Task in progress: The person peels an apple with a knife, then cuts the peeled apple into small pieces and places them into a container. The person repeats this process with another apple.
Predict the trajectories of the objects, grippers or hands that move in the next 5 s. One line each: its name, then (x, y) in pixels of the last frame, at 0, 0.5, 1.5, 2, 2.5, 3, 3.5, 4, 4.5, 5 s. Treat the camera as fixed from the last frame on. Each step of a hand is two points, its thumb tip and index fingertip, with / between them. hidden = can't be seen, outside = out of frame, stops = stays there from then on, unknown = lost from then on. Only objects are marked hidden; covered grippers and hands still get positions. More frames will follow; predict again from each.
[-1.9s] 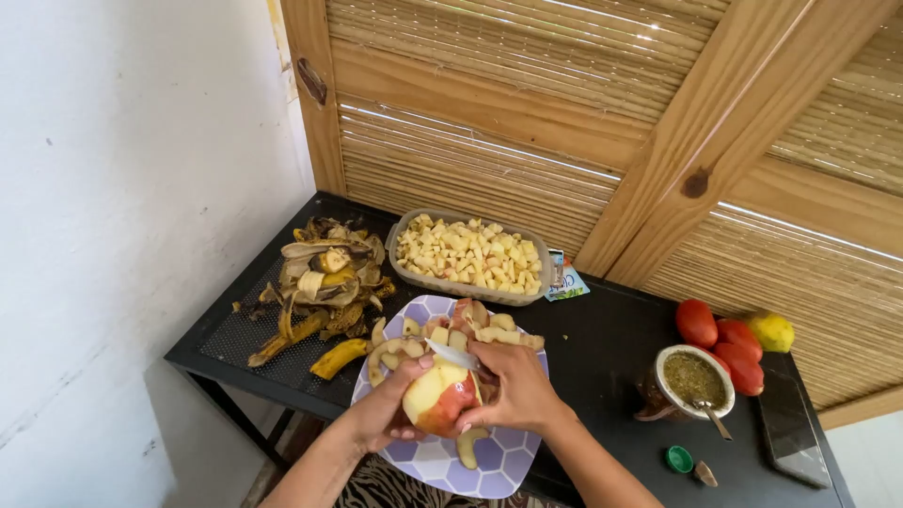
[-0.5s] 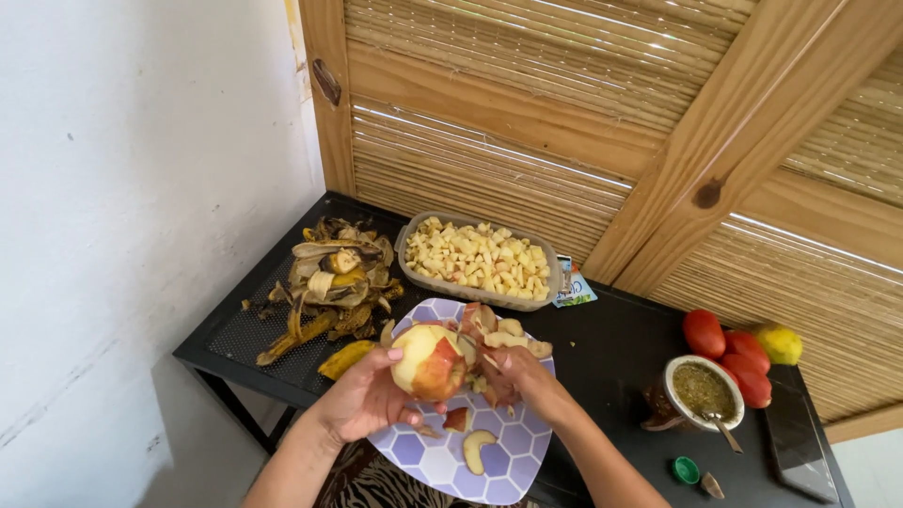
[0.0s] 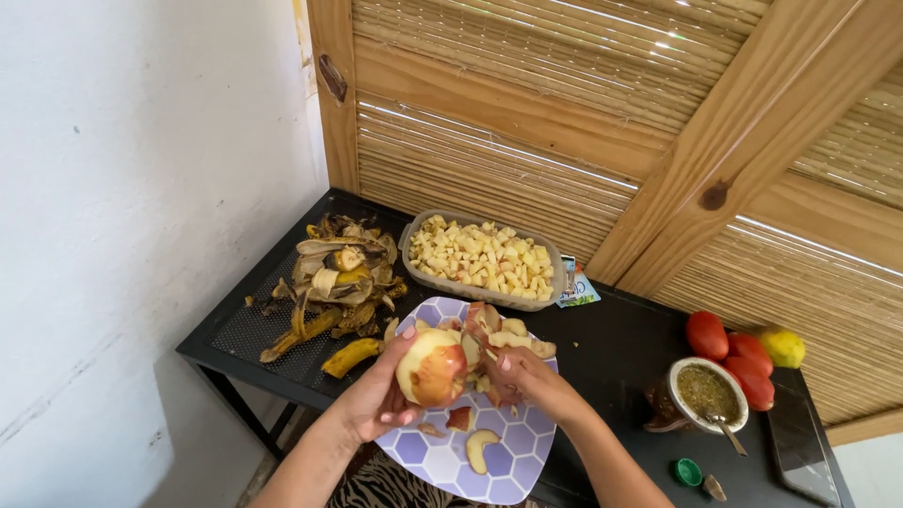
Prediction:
apple: (432, 368) (451, 392) (429, 358) (453, 386) (452, 378) (437, 369) (448, 376) (449, 367) (426, 356) (455, 379)
paring knife: (485, 350) (465, 353) (488, 351) (479, 347) (471, 368) (493, 345) (479, 346) (468, 357) (480, 369) (475, 347)
left hand: (414, 334)/(458, 364) (441, 346)/(475, 379) (412, 343)/(446, 361) (448, 359)/(479, 386) (440, 347)/(477, 376) (419, 363)/(439, 336) (432, 366)/(459, 346) (435, 360)/(460, 332) (412, 336)/(439, 344) (452, 346)/(468, 388)
right hand: (497, 360)/(519, 384) (466, 413)/(494, 387) (499, 340)/(509, 400) (476, 416)/(499, 381) (477, 392)/(507, 392) (497, 354)/(509, 400) (460, 428)/(502, 386) (470, 406)/(507, 391) (485, 378)/(498, 409) (466, 420)/(473, 363)

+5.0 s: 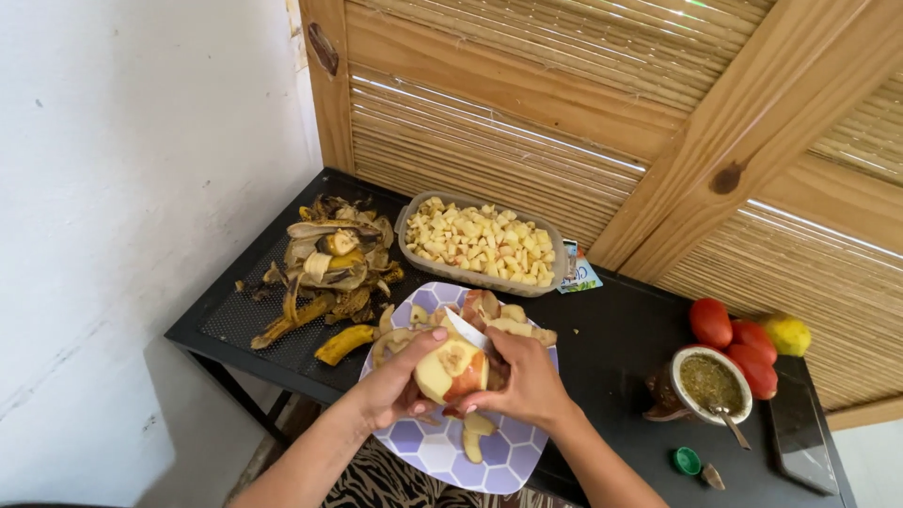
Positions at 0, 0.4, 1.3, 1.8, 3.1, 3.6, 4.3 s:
apple: (451, 367) (448, 363) (421, 332) (459, 373) (406, 334) (395, 333) (402, 327)
paring knife: (473, 334) (457, 346) (484, 331) (484, 354) (481, 355) (466, 344) (461, 343)
left hand: (448, 333)/(465, 376) (443, 333)/(469, 346) (395, 301)/(446, 322) (453, 361)/(465, 375) (421, 370)/(387, 306) (413, 374)/(382, 305) (425, 362)/(385, 293)
right hand: (462, 410)/(470, 350) (463, 399)/(505, 377) (493, 337)/(511, 390) (471, 409)/(521, 370) (502, 332)/(528, 371) (480, 350)/(504, 365) (466, 348)/(492, 374)

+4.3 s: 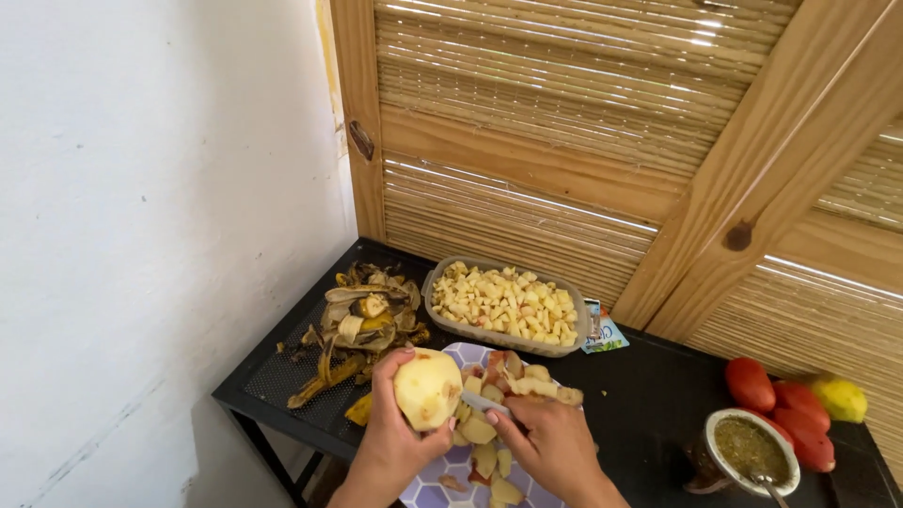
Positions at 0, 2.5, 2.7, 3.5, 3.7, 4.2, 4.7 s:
apple: (427, 388) (469, 405) (456, 389) (473, 380) (472, 379) (447, 368) (450, 362)
paring knife: (485, 405) hidden (525, 458) (507, 382) (495, 394) (509, 421) (506, 414)
left hand: (450, 424)/(411, 355) (479, 438)/(467, 372) (457, 381)/(460, 362) (478, 412)/(446, 356) (485, 413)/(446, 358) (463, 404)/(453, 338) (460, 403)/(466, 334)

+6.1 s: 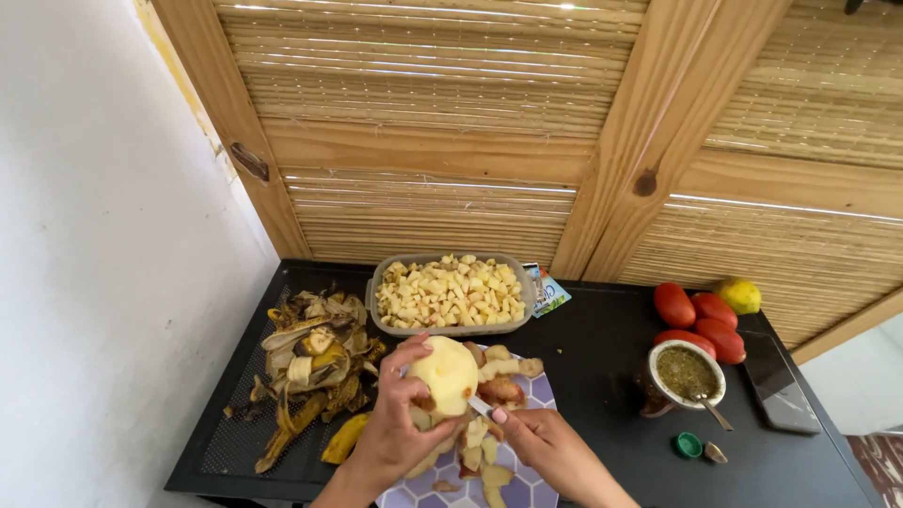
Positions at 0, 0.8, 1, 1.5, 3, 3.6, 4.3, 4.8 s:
apple: (443, 375) (429, 376) (433, 375) (430, 379) (436, 397) (406, 393) (432, 401) (422, 386)
paring knife: (484, 409) (522, 406) (525, 384) (519, 398) (451, 404) (494, 407) (442, 360) (415, 364)
left hand: (463, 416)/(426, 391) (413, 374)/(399, 358) (398, 366)/(435, 351) (423, 388)/(410, 353) (466, 436)/(420, 371) (417, 429)/(394, 355) (407, 393)/(421, 364) (392, 400)/(402, 357)
right hand: (491, 407)/(529, 444) (524, 413)/(531, 451) (522, 402)/(505, 408) (504, 418)/(508, 433) (460, 420)/(504, 408) (499, 375)/(476, 414) (435, 451)/(450, 357) (440, 418)/(457, 391)

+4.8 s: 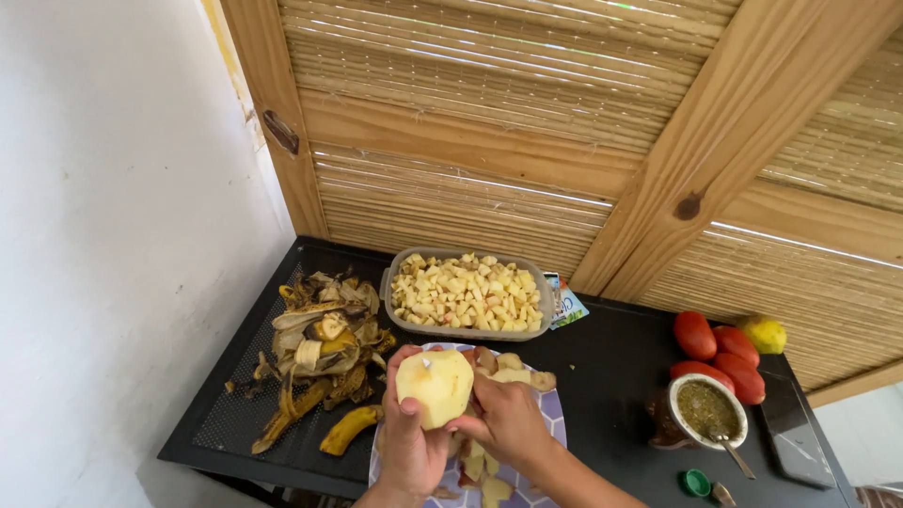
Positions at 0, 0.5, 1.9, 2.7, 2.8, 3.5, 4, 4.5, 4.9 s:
apple: (435, 388) (457, 406) (419, 446) (433, 465) stops
paring knife: (429, 364) hidden (475, 445) (462, 399) (468, 404) (479, 403) (477, 413) (462, 416) (462, 416)
peeled apple slice: hidden hidden (439, 412) (428, 379) (436, 386) (455, 391) (452, 384) (450, 390) (450, 392)
left hand: (406, 402)/(417, 355) (457, 440)/(436, 364) (454, 442)/(434, 391) (447, 389)/(449, 355) (456, 399)/(460, 355) (480, 389)/(484, 367) (471, 387)/(470, 353) (464, 381)/(467, 360) (459, 380)/(466, 359)
right hand: (450, 425)/(467, 397) (460, 441)/(509, 435) (485, 453)/(516, 480) (484, 437)/(493, 430) (496, 438)/(499, 424) (488, 443)/(497, 436) (489, 454)/(497, 443) (483, 451)/(482, 420) (477, 451)/(484, 423)

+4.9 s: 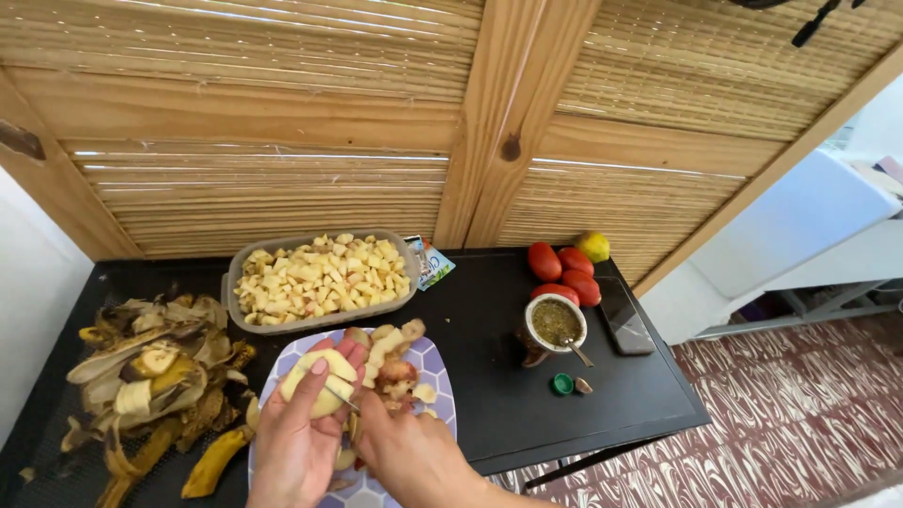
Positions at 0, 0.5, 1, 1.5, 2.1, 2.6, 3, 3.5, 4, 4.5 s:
paring knife: (344, 401) (357, 395) (353, 394) (359, 399) (351, 392) (379, 393) (412, 322) (386, 293) (354, 262) (339, 276)
peeled apple slice: (319, 381) (314, 375) (322, 373) (311, 367) (320, 357) (317, 358) (311, 333) (321, 236) (289, 247) (284, 258)
left hand: (323, 366)/(331, 342) (253, 360)/(321, 331) (333, 368)/(334, 336) (247, 361)/(316, 327) (330, 352)/(330, 321) (319, 347)/(328, 325) (314, 325)/(308, 309) (352, 239)/(336, 232) (314, 247)/(313, 247) (313, 257)/(312, 253)
right hand: (366, 429)/(368, 400) (380, 436)/(387, 407) (368, 424)/(363, 396) (387, 446)/(392, 415) (361, 417)/(365, 396) (392, 421)/(408, 414) (420, 334)/(413, 364) (383, 222)/(374, 270) (335, 222)/(350, 257) (316, 234)/(333, 272)

